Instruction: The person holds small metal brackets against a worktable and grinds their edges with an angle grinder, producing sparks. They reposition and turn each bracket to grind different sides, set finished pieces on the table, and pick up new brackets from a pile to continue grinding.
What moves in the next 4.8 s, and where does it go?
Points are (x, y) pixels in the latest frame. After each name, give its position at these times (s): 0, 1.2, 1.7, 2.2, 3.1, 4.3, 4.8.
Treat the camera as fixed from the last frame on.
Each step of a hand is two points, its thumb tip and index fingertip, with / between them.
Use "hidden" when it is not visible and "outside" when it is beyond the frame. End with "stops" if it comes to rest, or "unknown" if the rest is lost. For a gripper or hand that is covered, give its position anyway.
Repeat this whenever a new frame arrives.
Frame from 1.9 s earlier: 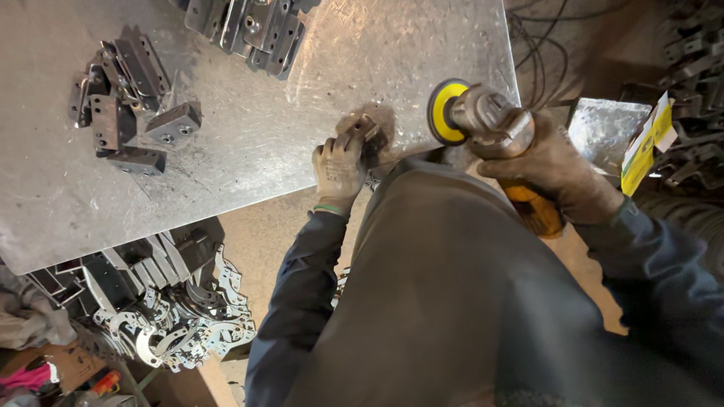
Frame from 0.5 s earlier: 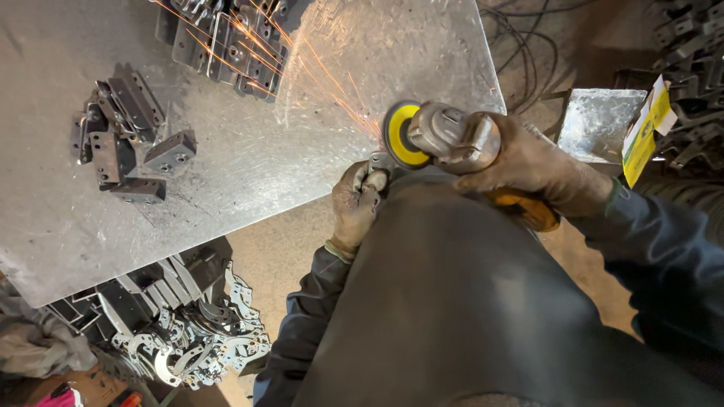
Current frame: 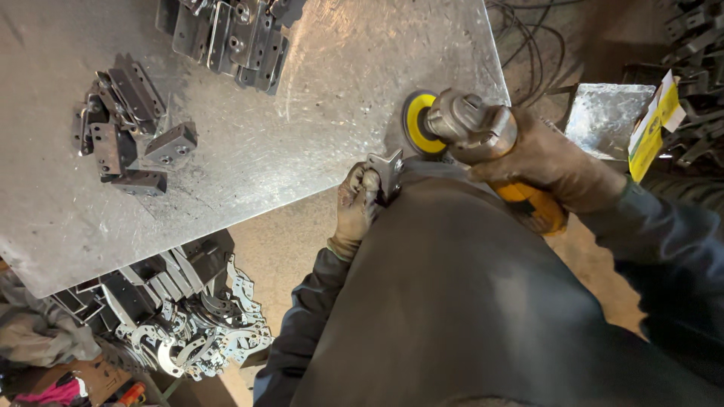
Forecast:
yellow angle grinder: (481, 138) (501, 145) (500, 148) (454, 152) (504, 141) (539, 134) (550, 131)
steel bracket with holes: (386, 173) (368, 164) (363, 151) (373, 170) (387, 159) (376, 149) (374, 137)
left hand: (375, 173)/(382, 178) (357, 176)/(351, 164) (338, 159)/(339, 158) (380, 175)/(375, 157) (382, 184)/(373, 170) (361, 178)/(359, 168) (342, 151)/(348, 143)
right hand: (470, 178)/(456, 132) (487, 178)/(474, 138) (487, 184)/(475, 144) (460, 196)/(455, 130) (485, 176)/(472, 145) (525, 165)/(517, 130) (531, 153)/(525, 122)

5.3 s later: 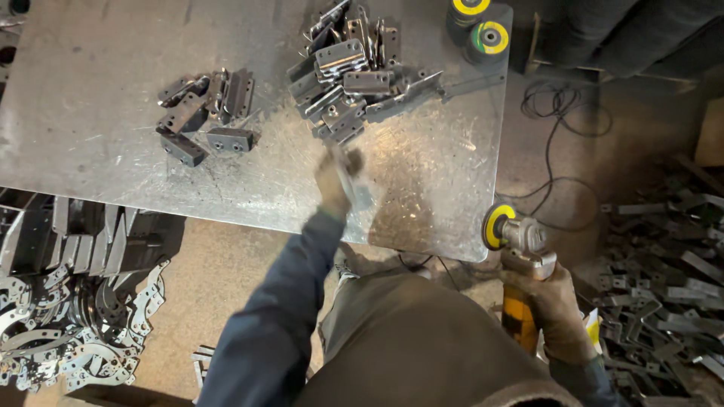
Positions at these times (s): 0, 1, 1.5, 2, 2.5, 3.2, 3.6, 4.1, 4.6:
yellow angle grinder: (524, 266) (450, 183) (421, 169) (399, 175) (423, 206) (451, 226) (451, 228) (410, 230) (386, 229)
steel bracket with holes: (230, 139) (230, 139) (230, 139) (230, 139) (227, 134) (362, 202) (356, 234) (366, 242) (363, 241)
left hand: (351, 151)/(350, 146) (469, 268)/(461, 222) (418, 256)/(422, 214) (297, 186)/(302, 158) (217, 131)/(207, 131) (346, 210)/(338, 203) (340, 244)/(339, 241) (351, 249)/(347, 244) (349, 248)/(347, 244)
right hand: (505, 274)/(508, 254) (444, 237)/(450, 205) (400, 185)/(399, 161) (387, 185)/(396, 159) (403, 217)/(420, 193) (428, 239)/(442, 219) (425, 244)/(443, 221) (400, 259)/(428, 224) (382, 261)/(404, 220)

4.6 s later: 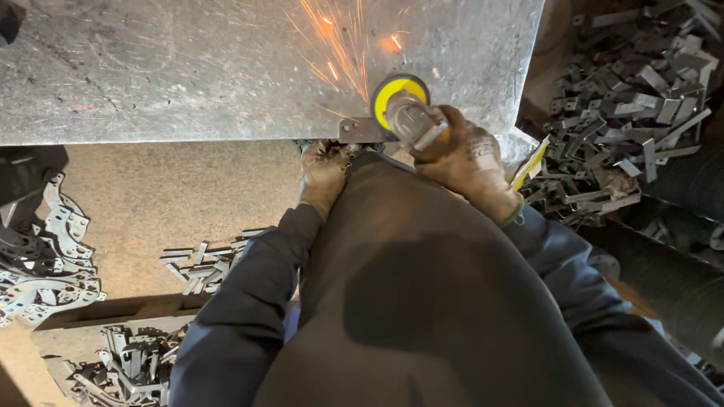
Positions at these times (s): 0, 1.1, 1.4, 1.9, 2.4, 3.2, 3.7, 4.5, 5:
yellow angle grinder: (416, 122) (419, 128) (393, 128) (365, 130) (356, 135) (418, 122) (438, 138) (443, 127) (475, 109)
steel bracket with holes: (364, 130) (365, 127) (357, 127) (352, 134) (349, 139) (370, 125) (366, 124) (367, 123) (369, 132)
left hand: (354, 146)/(350, 141) (353, 146)/(349, 133) (349, 145)/(347, 134) (354, 144)/(346, 133) (350, 146)/(347, 131) (360, 145)/(351, 138) (360, 143)/(352, 141) (362, 145)/(355, 140) (367, 163)/(359, 163)
right hand: (417, 167)/(438, 106) (420, 171)/(444, 112) (397, 173)/(413, 115) (376, 173)/(388, 108) (371, 176)/(377, 110) (431, 168)/(439, 102) (449, 178)/(454, 119) (456, 171)/(460, 114) (472, 151)/(492, 91)

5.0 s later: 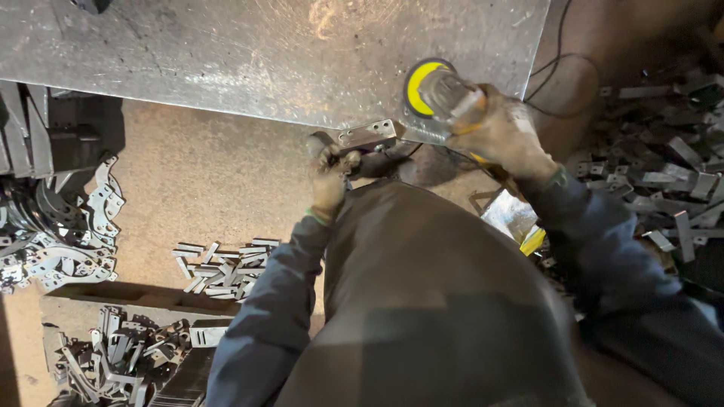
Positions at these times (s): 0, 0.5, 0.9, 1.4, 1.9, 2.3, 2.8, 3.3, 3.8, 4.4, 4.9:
yellow angle grinder: (452, 102) (524, 119) (525, 126) (462, 132) (437, 121) (408, 115) (397, 118) (395, 160) (388, 113) (385, 146) (396, 123)
steel bracket with holes: (368, 135) (362, 84) (360, 88) (344, 113) (338, 121) stops
left hand: (352, 149)/(344, 147) (375, 126)/(366, 118) (343, 90)/(329, 58) (327, 131)/(320, 139) (322, 132)/(319, 129) (322, 129)/(321, 126) (320, 128)/(319, 130) (316, 125)/(317, 126) (320, 130)/(320, 126) (316, 124)/(315, 125) (334, 133)/(328, 127)
right hand: (447, 141)/(470, 88) (495, 155)/(512, 114) (496, 153)/(521, 122) (434, 160)/(462, 128) (411, 154)/(440, 119) (392, 154)/(428, 109) (381, 156)/(430, 110) (380, 195)/(428, 157) (371, 157)/(416, 113) (371, 187)/(411, 146) (380, 169)/(424, 121)

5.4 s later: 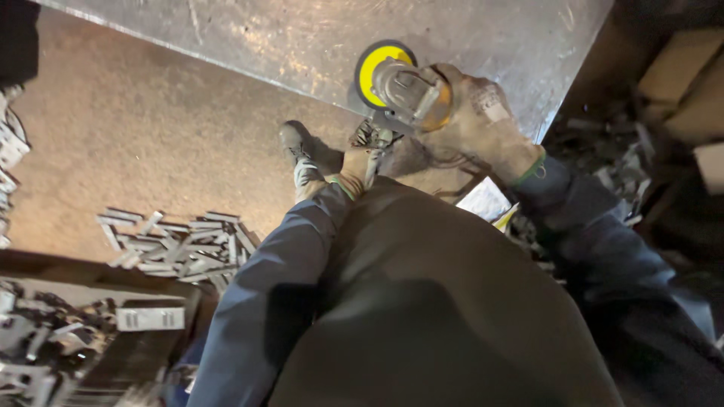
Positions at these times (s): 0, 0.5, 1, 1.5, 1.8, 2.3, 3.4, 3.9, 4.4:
yellow angle grinder: (409, 93) (386, 106) (399, 99) (404, 92) (402, 90) (441, 92) (444, 88) (465, 108) (483, 107)
steel bracket with holes: (388, 122) (394, 135) (401, 128) (407, 121) (403, 121) (410, 120) (406, 118) (406, 121) (409, 123)
left hand: (388, 130)/(388, 125) (400, 138)/(408, 125) (399, 134)/(401, 143) (404, 140)/(405, 121) (400, 136)/(402, 126) (401, 138)/(402, 125) (395, 140)/(401, 127) (401, 135)/(403, 128) (397, 128)/(398, 123)
right hand: (419, 134)/(427, 74) (418, 138)/(400, 79) (426, 129)/(411, 72) (431, 128)/(417, 67) (427, 131)/(415, 69) (446, 135)/(450, 69) (445, 133)/(459, 70) (468, 154)/(484, 96) (480, 150)/(497, 97)

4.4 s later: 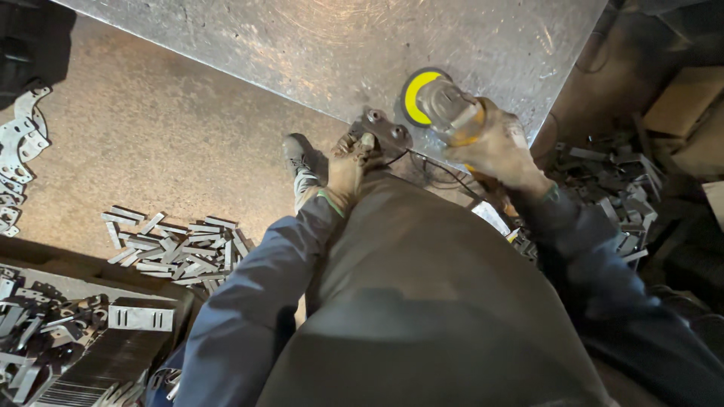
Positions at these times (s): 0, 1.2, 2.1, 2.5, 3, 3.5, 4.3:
yellow angle grinder: (450, 113) (508, 161) (482, 145) (496, 146) (496, 139) (517, 150) (517, 150)
steel bracket with holes: (385, 129) (437, 154) (409, 128) (416, 124) (423, 139) (431, 145) (421, 141)
left hand: (372, 133)/(374, 128) (410, 178)/(432, 166) (402, 124)/(400, 118) (405, 127)/(404, 117) (420, 147)/(426, 132) (422, 150)/(433, 135) (422, 138)/(424, 130)
right hand: (447, 154)/(465, 104) (488, 187)/(488, 157) (465, 188)/(499, 134) (473, 186)/(509, 134) (472, 181)/(505, 132) (492, 182)/(503, 143) (487, 179)/(507, 144)

